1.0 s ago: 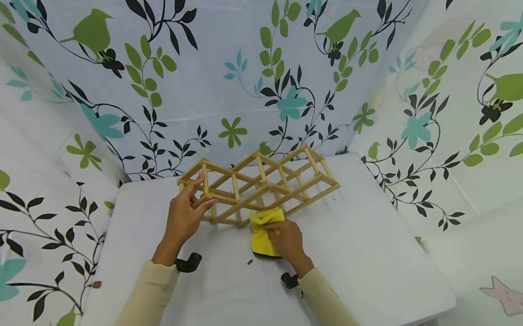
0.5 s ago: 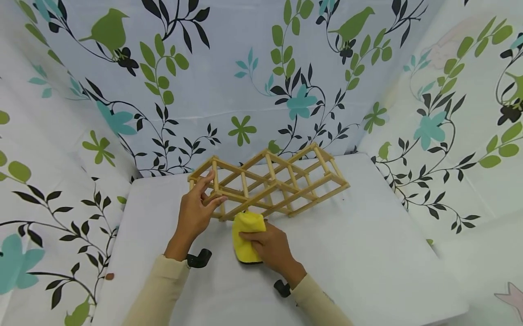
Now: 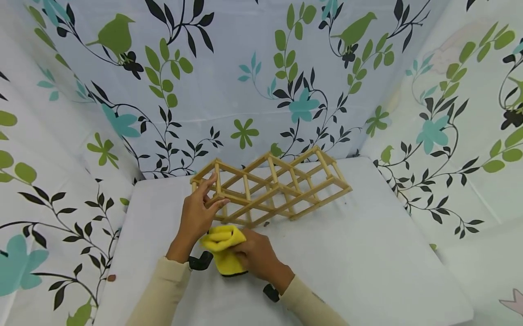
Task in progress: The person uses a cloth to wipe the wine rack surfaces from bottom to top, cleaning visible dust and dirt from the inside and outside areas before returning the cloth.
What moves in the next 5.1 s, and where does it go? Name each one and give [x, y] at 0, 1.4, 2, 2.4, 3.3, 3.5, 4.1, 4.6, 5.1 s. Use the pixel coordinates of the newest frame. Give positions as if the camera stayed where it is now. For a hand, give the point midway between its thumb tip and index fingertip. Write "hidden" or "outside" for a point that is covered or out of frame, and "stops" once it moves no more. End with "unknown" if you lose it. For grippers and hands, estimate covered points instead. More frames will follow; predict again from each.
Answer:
yellow cleaning cloth: [226, 248] [276, 224] [265, 233] [295, 225] [362, 166] [331, 174] [307, 194] [309, 195] [312, 192]
wooden lattice wine rack: [271, 187] [271, 187] [272, 187] [272, 188] [266, 197] stops
left hand: [219, 187] [219, 186] [219, 186] [219, 186] [209, 192] stops
right hand: [229, 242] [270, 225] [261, 229] [288, 217] [347, 169] [324, 177] [299, 191] [300, 192] [306, 187]

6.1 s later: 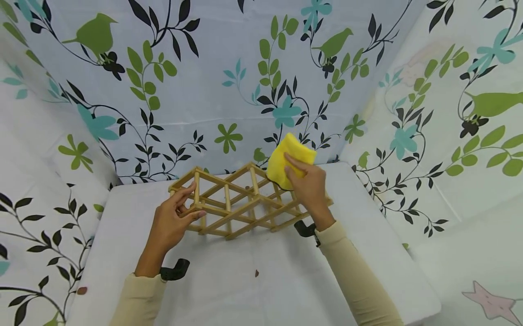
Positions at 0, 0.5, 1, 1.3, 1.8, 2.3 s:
yellow cleaning cloth: [288, 161] [253, 195] [249, 198] [248, 199] [248, 200] hidden
right hand: [282, 161] [247, 195] [236, 194] stops

